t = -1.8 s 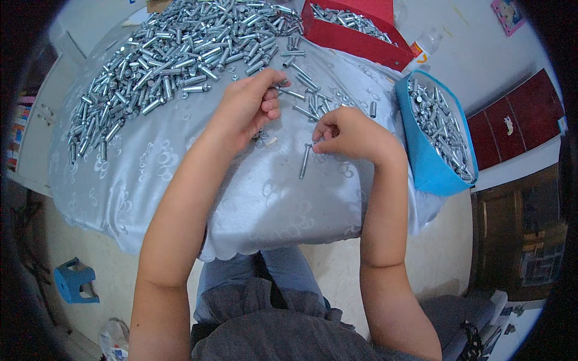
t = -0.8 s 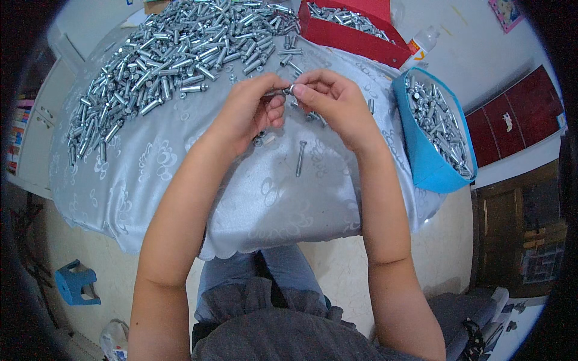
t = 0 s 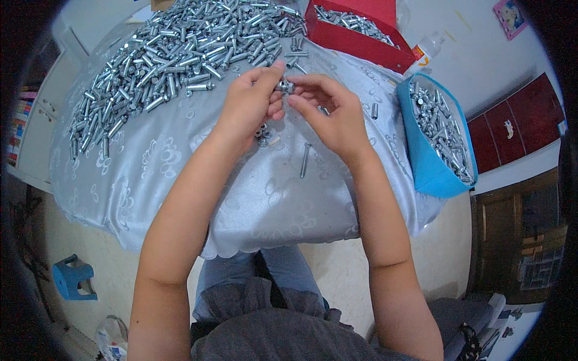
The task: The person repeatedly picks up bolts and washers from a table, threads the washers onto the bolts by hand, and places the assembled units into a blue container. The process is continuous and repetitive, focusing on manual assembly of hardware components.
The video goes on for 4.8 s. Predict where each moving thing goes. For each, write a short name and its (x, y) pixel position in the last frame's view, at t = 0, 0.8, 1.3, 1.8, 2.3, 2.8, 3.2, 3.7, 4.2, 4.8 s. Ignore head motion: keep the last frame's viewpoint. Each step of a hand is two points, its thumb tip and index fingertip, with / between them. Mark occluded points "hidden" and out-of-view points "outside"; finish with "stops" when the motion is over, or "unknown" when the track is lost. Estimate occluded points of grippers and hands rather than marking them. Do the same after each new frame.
steel sleeve anchor bolt: (274, 86) (275, 88) (276, 90) (283, 91) (293, 187) hidden hidden hidden hidden hidden
steel hex nut: (290, 88) (290, 89) (290, 91) (300, 96) (296, 207) hidden hidden hidden hidden hidden
long steel bolt: (305, 161) (305, 161) (305, 161) (305, 161) (305, 161) (305, 161) (305, 161) (297, 152) (401, 84) (368, 106)
left hand: (283, 62)/(283, 81) (286, 66)/(284, 85) (286, 66)/(285, 85) (299, 70)/(291, 88) (301, 180)/(300, 176) (242, 47)/(264, 61) (257, 54)/(261, 65) (243, 56)/(243, 61) (269, 69)/(264, 66) (281, 79)/(279, 76)
right hand: (293, 101)/(294, 83) (299, 104)/(305, 85) (297, 104)/(300, 82) (302, 92)/(301, 106) (330, 76)/(332, 78) (327, 78)/(329, 81) (337, 90)/(340, 89) (313, 149)/(307, 139) (411, 60)/(393, 64) (352, 112)/(360, 109)

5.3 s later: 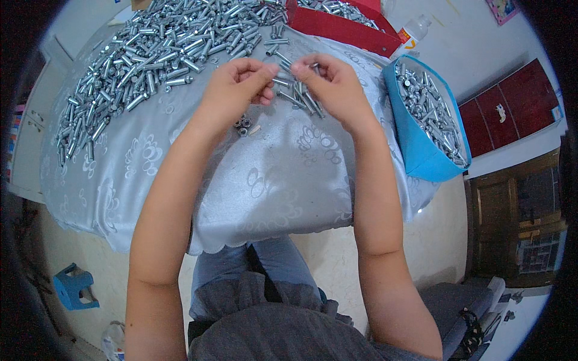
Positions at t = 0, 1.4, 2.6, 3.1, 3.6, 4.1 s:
long steel bolt: (315, 69) (267, 50) (263, 78) (254, 71) (257, 71) (264, 77)
steel anchor sleeve: (304, 69) (267, 48) (267, 81) (258, 72) (262, 71) (270, 77)
small steel washer: hidden hidden (326, 78) (271, 79) (280, 72) (291, 71)
left hand: (275, 69)/(275, 75) (270, 60)/(272, 39) (262, 63)/(265, 80) (250, 58)/(263, 74) (257, 60)/(269, 75) (270, 68)/(283, 82)
right hand: (297, 72)/(294, 67) (340, 60)/(339, 55) (320, 77)/(324, 72) (277, 88)/(275, 78) (288, 72)/(289, 61) (292, 66)/(297, 55)

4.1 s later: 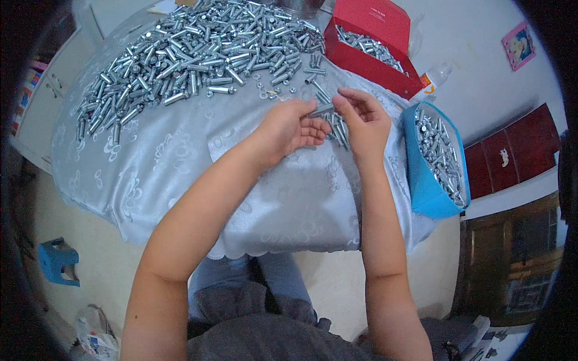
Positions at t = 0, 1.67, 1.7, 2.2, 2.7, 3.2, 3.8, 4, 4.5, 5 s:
long steel bolt: (320, 110) (331, 100) (331, 101) (334, 99) (323, 108) (320, 106) (298, 81) (300, 86) (301, 89) (308, 99)
steel anchor sleeve: (322, 109) (331, 100) (331, 101) (334, 99) (323, 108) (312, 95) (298, 81) (300, 86) (300, 89) hidden
small steel washer: (333, 106) (342, 101) (342, 102) (343, 99) (331, 108) (319, 96) (303, 81) (306, 86) (307, 88) hidden
steel lock washer: hidden (263, 78) (263, 78) (291, 75) (335, 107) (328, 107) (305, 81) (308, 86) (308, 87) hidden
steel hex nut: hidden hidden hidden hidden hidden hidden (284, 143) (284, 143) (284, 138) (322, 102)
left hand: (315, 98)/(324, 114) (333, 85)/(342, 102) (333, 85)/(342, 102) (335, 87)/(340, 101) (325, 98)/(316, 116) (324, 99)/(317, 114) (299, 72)/(306, 86) (302, 76)/(309, 89) (304, 81)/(308, 93) (311, 92)/(305, 103)
right hand: (336, 101)/(340, 92) (268, 78)/(269, 73) (269, 78)/(269, 73) (293, 80)/(295, 75) (339, 106)/(336, 110) (337, 106)/(336, 105) (297, 149)/(298, 140) (292, 152)/(294, 143) (291, 148)/(295, 133) (323, 108)/(326, 103)

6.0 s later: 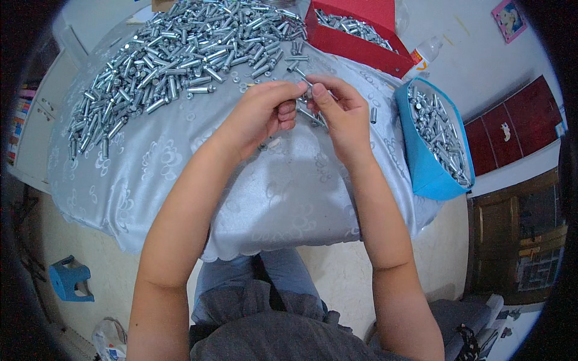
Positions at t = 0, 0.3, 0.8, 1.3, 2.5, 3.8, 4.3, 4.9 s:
long steel bolt: (298, 92) (295, 88) (289, 90) (286, 90) (297, 98) (296, 88) hidden hidden
small steel washer: hidden hidden (297, 91) (295, 92) (304, 99) (310, 93) hidden hidden
steel lock washer: hidden hidden (299, 91) (297, 92) (306, 99) (311, 94) hidden hidden
left hand: (301, 83)/(296, 96) (294, 76)/(289, 90) (292, 73)/(288, 91) (289, 73)/(284, 92) (299, 79)/(293, 98) (307, 85)/(304, 90) (226, 51)/(228, 54) (194, 62)/(196, 64)
right hand: (313, 89)/(308, 82) (309, 97)/(309, 79) (306, 98)/(309, 94) (309, 100)/(316, 88) (308, 110)/(313, 98) (319, 87)/(314, 116) (365, 68)/(347, 85) (312, 118)/(317, 111)

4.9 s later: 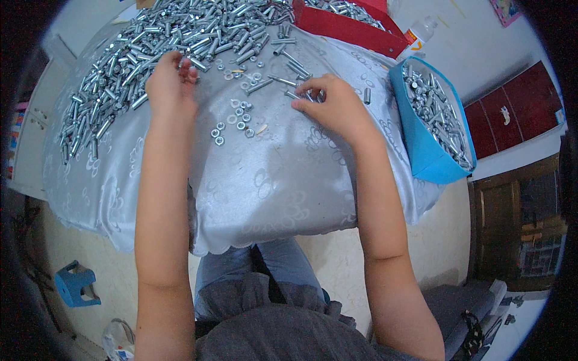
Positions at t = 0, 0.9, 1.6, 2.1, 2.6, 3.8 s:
long steel bolt: (298, 98) (396, 69) (362, 100) (348, 97) (343, 82) (293, 63)
steel anchor sleeve: hidden (354, 113) (353, 118) (346, 117) (336, 84) (278, 61)
left hand: (175, 53)/(178, 55) (200, 50)/(202, 54) (231, 51)/(233, 55) (259, 60)/(262, 62) (289, 76)/(288, 79) (286, 67)/(280, 55)
right hand: (301, 101)/(306, 93) (400, 57)/(392, 62) (348, 109)/(367, 104) (337, 106)/(354, 101) (327, 86)/(338, 95) (320, 57)/(300, 61)

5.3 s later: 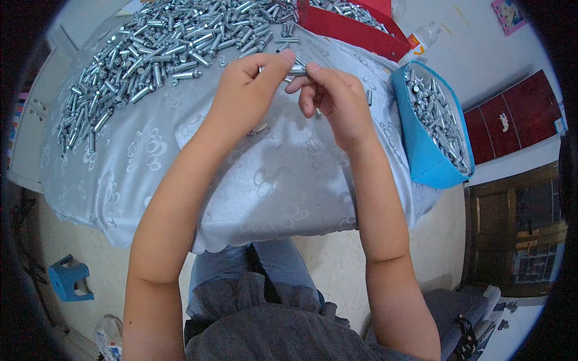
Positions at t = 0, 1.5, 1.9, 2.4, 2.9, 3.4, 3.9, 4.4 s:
long steel bolt: (287, 69) (207, 43) (210, 44) (210, 45) (205, 44) (247, 56) (275, 72) (279, 72)
steel anchor sleeve: (293, 69) (207, 43) (210, 44) (210, 45) (205, 44) (249, 55) (277, 71) (280, 71)
small steel washer: hidden hidden hidden (333, 81) (335, 83) (310, 64) (293, 68) (299, 69)
left hand: (289, 59)/(282, 84) (201, 39)/(202, 60) (204, 41)/(206, 60) (206, 44)/(207, 62) (199, 43)/(201, 61) (242, 51)/(238, 74) (267, 64)/(258, 87) (272, 63)/(259, 84)
right hand: (314, 65)/(293, 89) (324, 77)/(315, 69) (324, 77)/(321, 57) (337, 81)/(326, 74) (332, 87)/(331, 79) (310, 68)/(311, 60) (298, 69)/(294, 65) (302, 65)/(301, 60)

